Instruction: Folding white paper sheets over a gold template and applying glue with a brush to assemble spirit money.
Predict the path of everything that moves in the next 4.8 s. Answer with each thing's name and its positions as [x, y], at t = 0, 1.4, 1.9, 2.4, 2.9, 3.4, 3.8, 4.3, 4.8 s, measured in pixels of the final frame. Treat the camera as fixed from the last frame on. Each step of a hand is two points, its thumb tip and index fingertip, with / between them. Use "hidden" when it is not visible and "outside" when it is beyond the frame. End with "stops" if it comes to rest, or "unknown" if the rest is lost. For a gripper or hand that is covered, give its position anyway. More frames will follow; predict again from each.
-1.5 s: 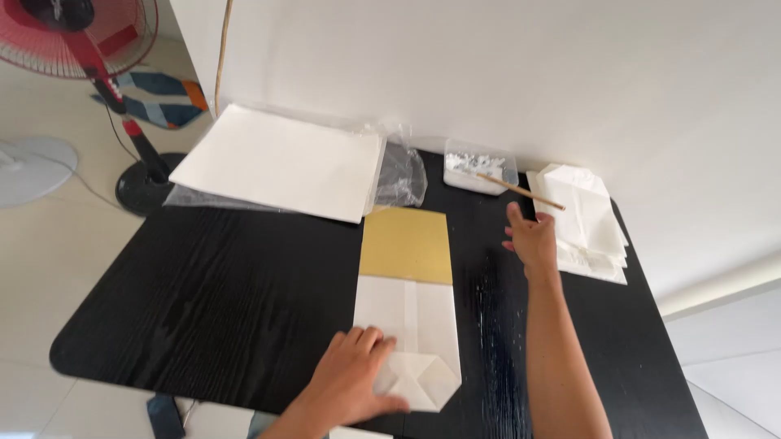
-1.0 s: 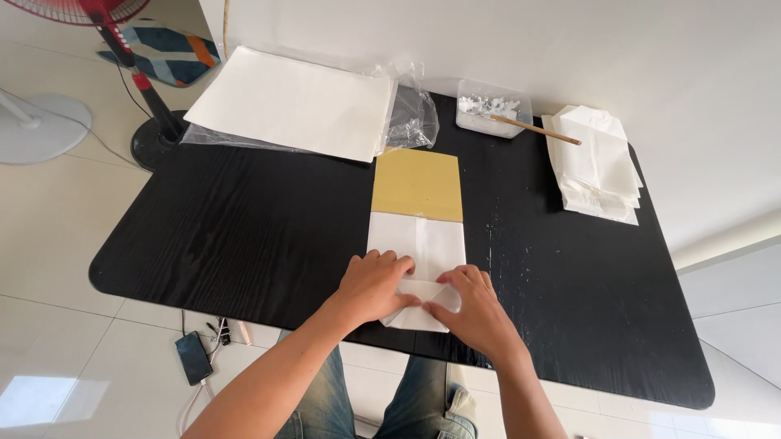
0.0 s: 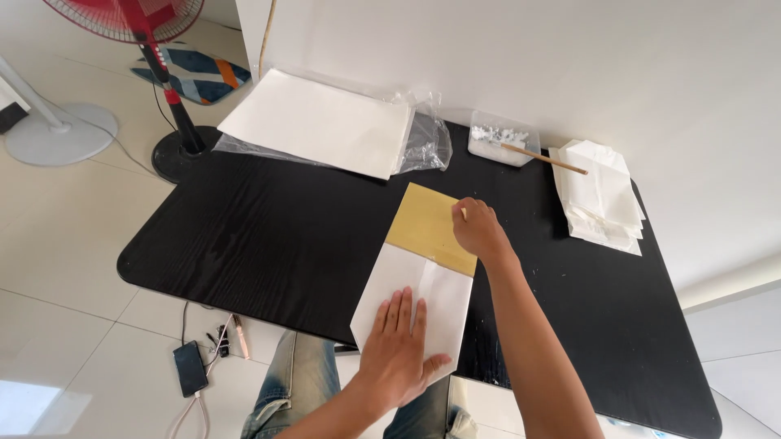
gold cardboard template: [430, 232] [421, 292] [425, 281] [430, 286] [430, 286] [430, 286] [415, 282] [405, 289] [405, 298]
folded white paper sleeve: [412, 311] [413, 356] [408, 363] [396, 360] [417, 375] [417, 375] [423, 352] [404, 361] [401, 367]
left hand: [450, 354]/[421, 300] [403, 358]/[420, 390] [394, 355]/[433, 379] [386, 328]/[390, 323] [421, 349]/[404, 294] [413, 360]/[391, 300] [395, 391]/[386, 364] [404, 360]/[415, 403] [412, 374]/[393, 405]
right hand: [458, 209]/[454, 213] [411, 231]/[438, 224] [388, 299]/[400, 262] [392, 331]/[391, 310] [408, 350]/[409, 309] [422, 306]/[432, 273] [395, 238]/[421, 227] [391, 234]/[421, 229] [396, 238]/[423, 236]

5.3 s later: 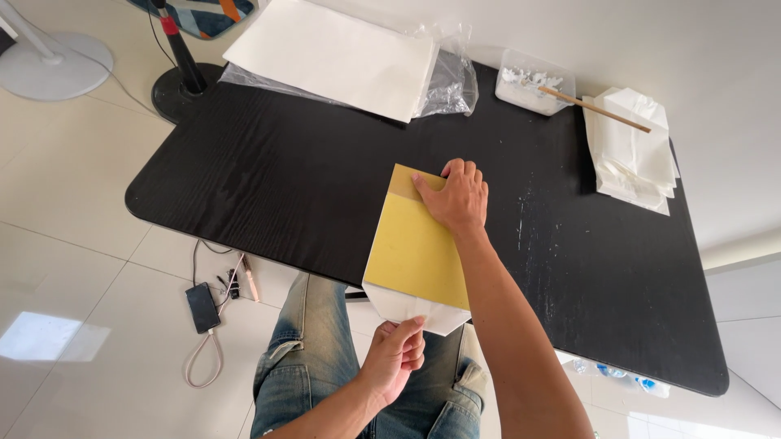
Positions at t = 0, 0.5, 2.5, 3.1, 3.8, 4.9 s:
gold cardboard template: [419, 241] [418, 243] [406, 231] stops
folded white paper sleeve: [415, 311] [413, 311] [400, 358] [559, 374] [530, 370] [652, 139]
left hand: [426, 318]/[406, 349] [425, 318]/[402, 350] [377, 349]/[359, 355] [552, 347]/[549, 324] [503, 321]/[485, 322] unknown
right hand: [416, 176]/[444, 180] [420, 169]/[443, 179] [536, 300]/[461, 294] [558, 351]/[538, 342] [570, 345]/[556, 351] [675, 147]/[699, 131]

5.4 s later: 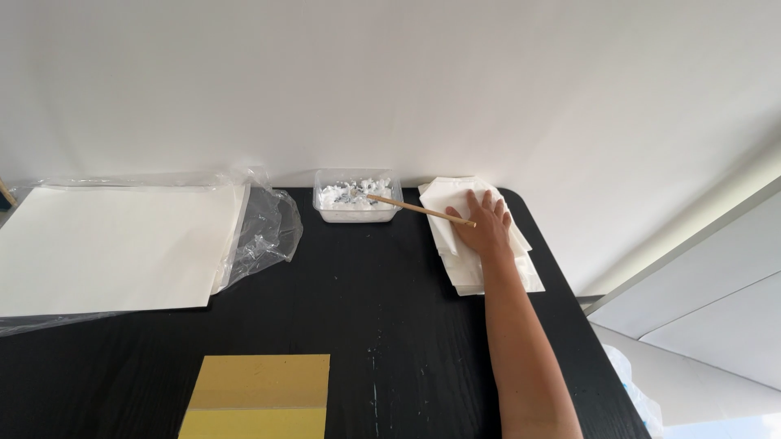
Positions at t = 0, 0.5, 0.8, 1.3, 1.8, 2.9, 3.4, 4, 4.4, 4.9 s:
gold cardboard template: [259, 400] [259, 400] [281, 429] outside [286, 392] [264, 414] [249, 370] [250, 430] stops
right hand: [447, 205]/[470, 193] [530, 211]/[549, 195] outside outside [205, 405]/[274, 353] [195, 407]/[249, 342] [192, 349]/[247, 305] [195, 408]/[250, 348] [199, 410]/[253, 352] [214, 434]/[267, 364]

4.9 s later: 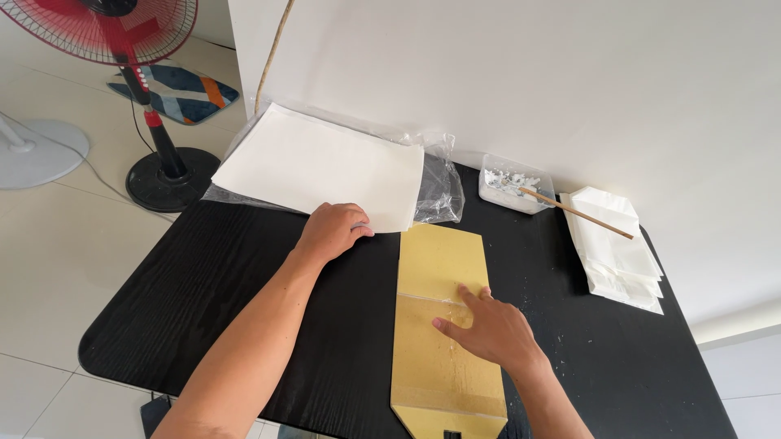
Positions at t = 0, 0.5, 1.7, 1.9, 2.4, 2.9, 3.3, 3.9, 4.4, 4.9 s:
white paper sheet: [323, 167] [322, 164] [326, 171] [326, 171] [326, 170] [327, 169] [327, 167] [325, 164] [348, 181] outside
left hand: [369, 228]/[364, 230] [364, 218]/[364, 224] [366, 230]/[364, 215] [372, 235]/[368, 213] [388, 246]/[385, 225] [383, 230]/[383, 237] [379, 222]/[373, 235] [374, 210]/[364, 220] [322, 180]/[311, 181] [262, 407]/[239, 428]
right hand: [436, 319]/[460, 287] [429, 316]/[458, 283] [416, 320]/[458, 289] [416, 318]/[458, 288] [417, 317]/[458, 289] [415, 315]/[458, 287] [414, 314]/[459, 279] [414, 315]/[458, 280] [419, 316]/[461, 287] [424, 260]/[439, 281]

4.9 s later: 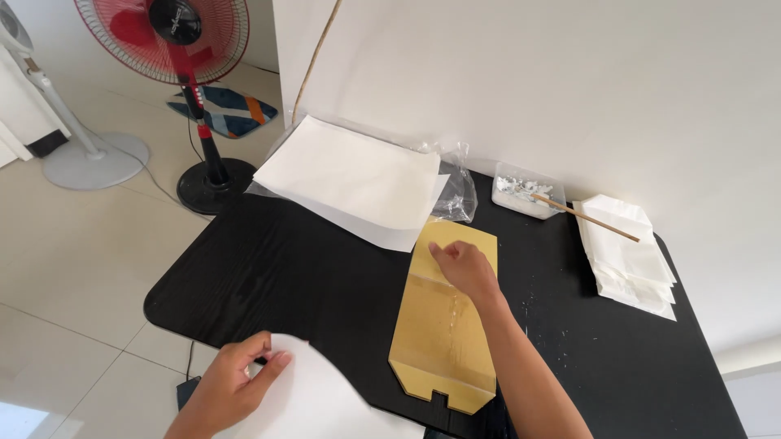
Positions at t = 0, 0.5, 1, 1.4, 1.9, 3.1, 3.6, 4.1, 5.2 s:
gold cardboard template: [447, 317] [447, 317] [447, 317] [447, 317] [447, 317] [447, 317] [447, 317] [447, 317] [446, 287]
white paper sheet: [311, 400] [266, 368] [280, 338] [238, 342] [300, 374] [289, 394] [274, 396] [259, 392] [310, 364]
left hand: [286, 356]/[266, 373] [267, 361]/[265, 370] [280, 332]/[276, 348] [281, 275]/[278, 271] [379, 286]/[372, 281] [360, 327]/[348, 308] [349, 339]/[302, 295] [348, 347]/[314, 277] [389, 353]/[382, 282]
right hand: [432, 244]/[445, 265] [417, 200]/[427, 195] [422, 188]/[438, 186] [419, 322]/[435, 286] [434, 422]/[446, 401] [382, 430]/[377, 418] [382, 434]/[376, 422] outside/[377, 427] [460, 346]/[459, 337]

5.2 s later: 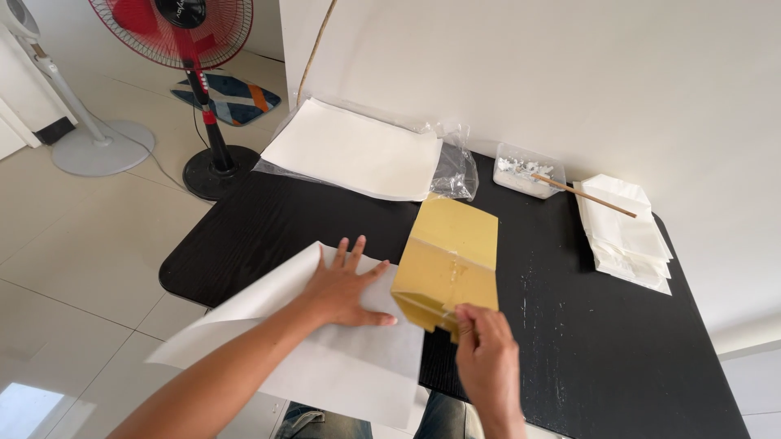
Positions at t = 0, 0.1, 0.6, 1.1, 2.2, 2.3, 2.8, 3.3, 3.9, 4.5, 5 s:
gold cardboard template: [448, 266] [440, 276] [437, 289] [436, 293] [424, 287] [421, 287] [423, 285] [425, 286] [424, 282] stops
white paper sheet: [317, 335] [321, 337] [337, 344] [340, 339] [394, 347] [394, 347] [402, 347] [402, 347] [403, 335] [406, 332] [410, 340]
left hand: [393, 325]/[386, 260] [398, 324]/[384, 254] [388, 300]/[374, 261] [361, 284]/[357, 257] [370, 282]/[369, 257] [370, 283]/[368, 255] [378, 283]/[371, 253] [387, 300]/[371, 251] [388, 293]/[373, 246] [324, 302]/[303, 311] [329, 274]/[341, 278]
right hand: [461, 318]/[460, 310] [453, 331]/[451, 324] [443, 350]/[440, 344] [442, 355]/[438, 349] [430, 349]/[426, 341] [431, 346]/[426, 338] [434, 346]/[446, 330] [425, 351]/[451, 322] [425, 346]/[448, 316] stops

